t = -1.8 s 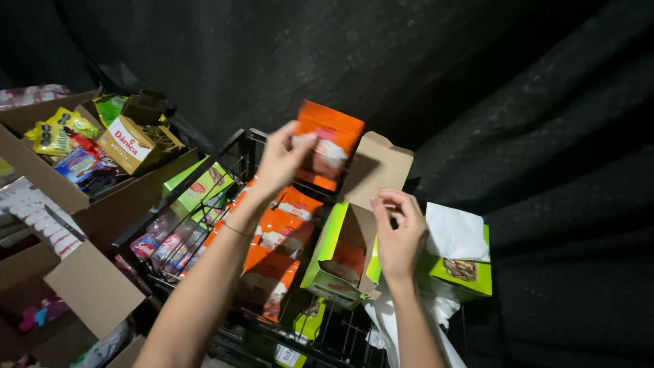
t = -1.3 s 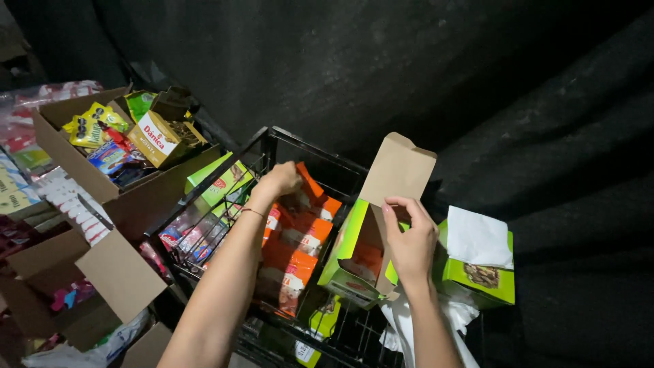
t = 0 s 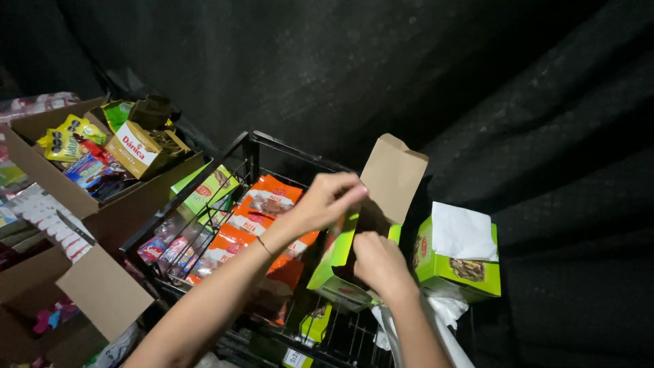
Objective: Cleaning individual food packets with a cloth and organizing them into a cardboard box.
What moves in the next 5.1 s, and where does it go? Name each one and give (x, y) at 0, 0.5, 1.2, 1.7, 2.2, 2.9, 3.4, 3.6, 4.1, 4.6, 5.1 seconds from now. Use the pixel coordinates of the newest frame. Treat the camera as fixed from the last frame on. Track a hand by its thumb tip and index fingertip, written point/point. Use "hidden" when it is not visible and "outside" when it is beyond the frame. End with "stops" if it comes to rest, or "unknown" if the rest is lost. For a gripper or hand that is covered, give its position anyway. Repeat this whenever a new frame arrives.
orange pizza snack packet: hidden hidden hidden (388, 207) (386, 172) (381, 174) (375, 175) (362, 173) (323, 197) (313, 207) hidden
left hand: (367, 190)/(362, 203) (372, 200)/(359, 218) (372, 199)/(363, 218) (364, 183)/(363, 192) (373, 185)/(381, 189) (363, 180)/(377, 166) (364, 175)/(371, 163) (357, 167)/(359, 159) (311, 204)/(307, 178) (297, 206)/(296, 184) (334, 172)/(326, 167)
right hand: (361, 263)/(365, 265) (363, 272)/(359, 283) (366, 263)/(360, 262) (405, 217)/(406, 207) (360, 206)/(367, 189) (382, 203)/(394, 184) (384, 203)/(393, 191) (378, 204)/(385, 195) (384, 206)/(383, 200) (381, 207)/(378, 200) (359, 218)/(359, 213)

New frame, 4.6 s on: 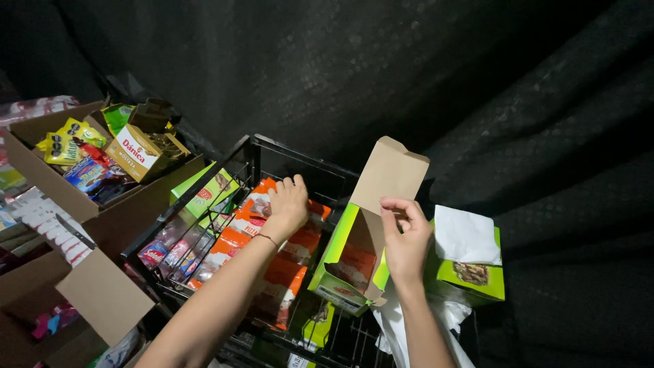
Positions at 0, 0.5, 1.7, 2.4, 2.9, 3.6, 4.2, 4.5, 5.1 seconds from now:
orange pizza snack packet: hidden hidden hidden hidden (368, 242) (381, 186) (376, 181) (381, 188) (373, 188)
left hand: (298, 209)/(298, 187) (336, 175)/(327, 170) (374, 210)/(368, 221) (376, 210)/(370, 220) (370, 208)/(374, 216) (378, 199)/(381, 169) (368, 180)/(369, 170) (372, 184)/(373, 176) (358, 171)/(359, 174)
right hand: (384, 210)/(381, 203) (362, 222)/(362, 216) (350, 271)/(353, 280) (369, 261)/(363, 270) (375, 242)/(373, 244) (384, 202)/(419, 169) (385, 196)/(393, 187) (376, 201)/(388, 188) (373, 202)/(381, 188)

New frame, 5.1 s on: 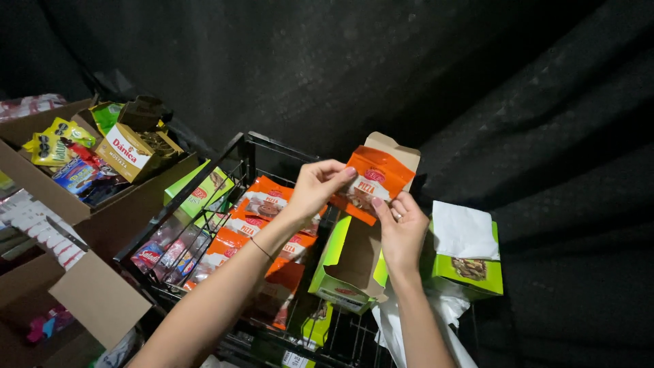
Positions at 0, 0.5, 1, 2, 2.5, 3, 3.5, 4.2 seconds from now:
orange pizza snack packet: (370, 185) (307, 178) (253, 234) (243, 239) stops
open green cardboard box: (353, 259) (353, 259) (353, 259) (360, 251) (354, 244) (354, 249) stops
white cleaning cloth: (464, 231) (464, 231) (464, 231) (460, 222) (395, 192) (398, 201) (399, 200) (388, 193)
left hand: (354, 169)/(355, 171) (290, 163)/(291, 157) (240, 234)/(235, 209) (384, 205)/(370, 184) (380, 213)/(381, 195) (378, 218)/(382, 196) (377, 216)/(381, 193) (379, 220)/(388, 197)
right hand: (370, 199)/(378, 185) (385, 199)/(403, 180) (385, 203)/(402, 181) (433, 225)/(464, 213) (399, 213)/(383, 183) (411, 221)/(378, 193) (406, 216)/(376, 197) (396, 215)/(370, 183)

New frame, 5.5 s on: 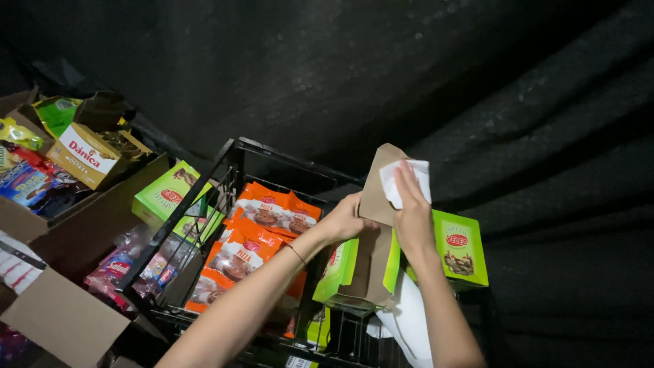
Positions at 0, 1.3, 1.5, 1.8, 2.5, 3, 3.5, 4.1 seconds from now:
white cleaning cloth: (406, 182) (402, 226) (417, 223) (384, 252) hidden hidden hidden hidden
right hand: (407, 202)/(396, 171) (420, 248)/(387, 220) (435, 243)/(412, 215) (412, 266)/(392, 272) (347, 274)/(344, 275) (340, 288)/(335, 282) (335, 291)/(328, 280) (338, 304)/(331, 293)

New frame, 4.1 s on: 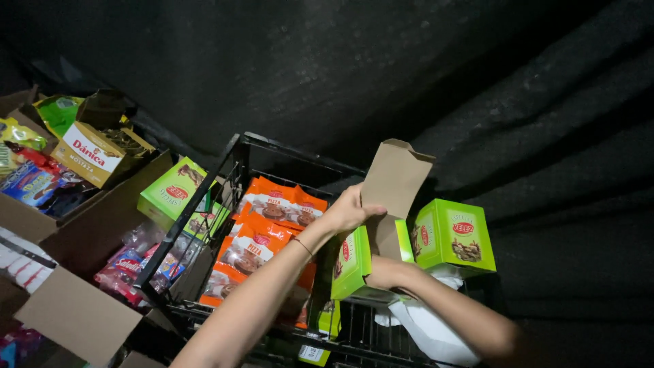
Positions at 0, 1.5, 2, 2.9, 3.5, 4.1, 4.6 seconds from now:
white cleaning cloth: hidden hidden (379, 226) (389, 286) (420, 245) (424, 211) (398, 200)
left hand: (391, 212)/(386, 200) (389, 211)/(386, 199) (389, 209)/(387, 200) (389, 213)/(389, 198) (384, 188)/(374, 178) (414, 209)/(401, 179) (394, 191)/(382, 206)
right hand: (344, 293)/(336, 282) (371, 284)/(362, 291) (345, 252)/(340, 245) (398, 277)/(380, 275) (428, 239)/(416, 229) (428, 207)/(427, 194) (407, 220)/(421, 194)

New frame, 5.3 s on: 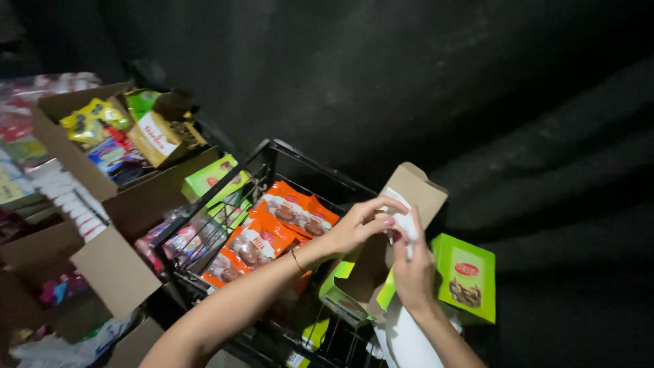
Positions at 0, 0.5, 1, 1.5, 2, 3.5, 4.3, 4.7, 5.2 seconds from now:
orange pizza snack packet: (318, 219) (318, 219) (321, 215) (323, 211) (400, 185) (385, 191) (394, 199) (400, 193) (399, 210)
white cleaning cloth: (403, 220) (402, 224) (391, 226) (390, 228) (429, 226) (419, 222) (421, 215) (399, 225) (429, 214)
left hand: (394, 219)/(406, 213) (331, 203)/(327, 195) (332, 221)/(297, 204) (317, 210)/(308, 204) (381, 167)/(384, 179) (385, 190)/(393, 195) (380, 188)/(402, 198) (376, 184)/(411, 203) (392, 189)/(407, 190)
right hand: (399, 240)/(414, 210) (414, 235)/(413, 222) (399, 243)/(401, 219) (399, 245)/(400, 221) (443, 235)/(450, 213) (414, 237)/(401, 221) (418, 241)/(404, 210) (402, 249)/(377, 225) (422, 240)/(409, 207)

